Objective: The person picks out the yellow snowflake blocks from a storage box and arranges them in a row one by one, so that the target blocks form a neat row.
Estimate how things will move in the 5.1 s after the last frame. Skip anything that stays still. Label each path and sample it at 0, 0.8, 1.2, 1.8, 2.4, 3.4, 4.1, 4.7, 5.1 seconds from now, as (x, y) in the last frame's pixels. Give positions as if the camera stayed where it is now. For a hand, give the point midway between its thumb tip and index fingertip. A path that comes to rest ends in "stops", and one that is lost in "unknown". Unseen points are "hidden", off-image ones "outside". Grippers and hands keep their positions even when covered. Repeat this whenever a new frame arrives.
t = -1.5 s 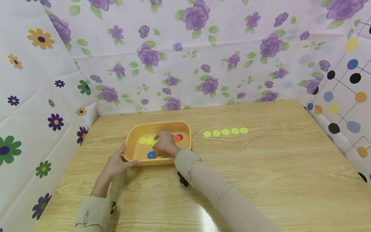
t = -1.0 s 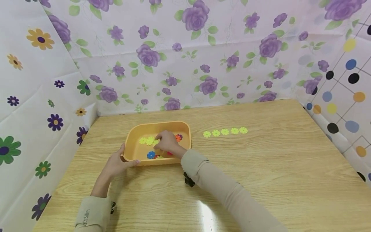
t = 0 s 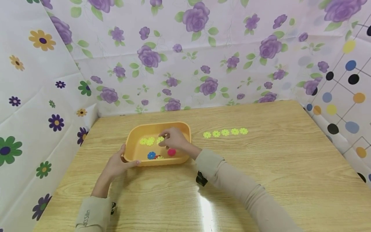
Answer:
yellow snowflake block: (161, 140) (171, 138) (178, 137) (192, 134) (206, 132) (232, 128) (248, 125) (253, 127) (253, 130)
right hand: (157, 140) (168, 139) (175, 137) (189, 134) (202, 131) (228, 127) (244, 123) (249, 125) (249, 127)

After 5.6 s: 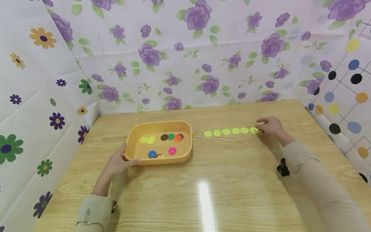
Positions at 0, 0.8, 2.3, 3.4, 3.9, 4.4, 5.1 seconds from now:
right hand: (252, 123) (241, 116) (194, 119) (157, 129) (147, 134) (146, 140) (150, 142)

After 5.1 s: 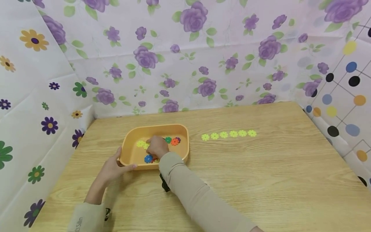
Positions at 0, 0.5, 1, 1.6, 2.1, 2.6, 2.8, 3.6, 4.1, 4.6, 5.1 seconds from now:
yellow snowflake block: (147, 145) (146, 145) (146, 143) (148, 141) (152, 137) (157, 135) (160, 135) (180, 134) (193, 132) (210, 132) (228, 131)
right hand: (146, 145) (146, 146) (145, 143) (146, 141) (149, 138) (154, 136) (157, 136) (176, 135) (189, 133) (206, 133) (223, 132)

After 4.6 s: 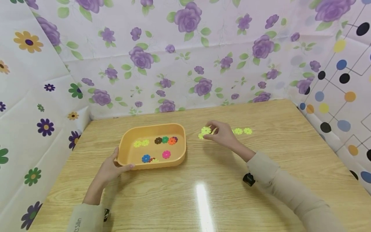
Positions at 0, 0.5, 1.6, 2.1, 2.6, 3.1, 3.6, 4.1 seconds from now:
yellow snowflake block: (206, 131) (224, 129) (255, 124) (257, 124) (256, 129) stops
right hand: (202, 132) (219, 130) (249, 124) (252, 124) (252, 128) (252, 123) (238, 122) (216, 124)

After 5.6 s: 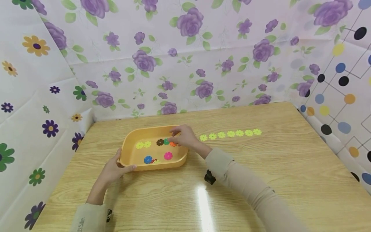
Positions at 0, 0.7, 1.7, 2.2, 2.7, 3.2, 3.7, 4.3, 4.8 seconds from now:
right hand: (167, 135) (154, 136) (145, 142) (147, 142) (150, 145) (150, 145) (145, 143) (148, 142) (152, 140)

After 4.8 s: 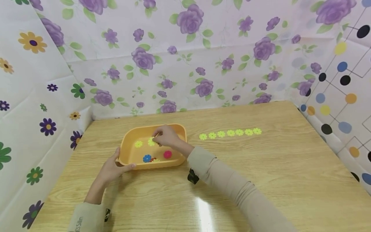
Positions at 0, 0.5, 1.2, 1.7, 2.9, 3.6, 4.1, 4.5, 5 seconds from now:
yellow snowflake block: (152, 142) (159, 140) (176, 136) (192, 134) (225, 126) (248, 124) (262, 123) (267, 125) (268, 130)
right hand: (151, 139) (158, 138) (176, 133) (191, 130) (223, 123) (245, 121) (260, 120) (265, 122) (265, 127)

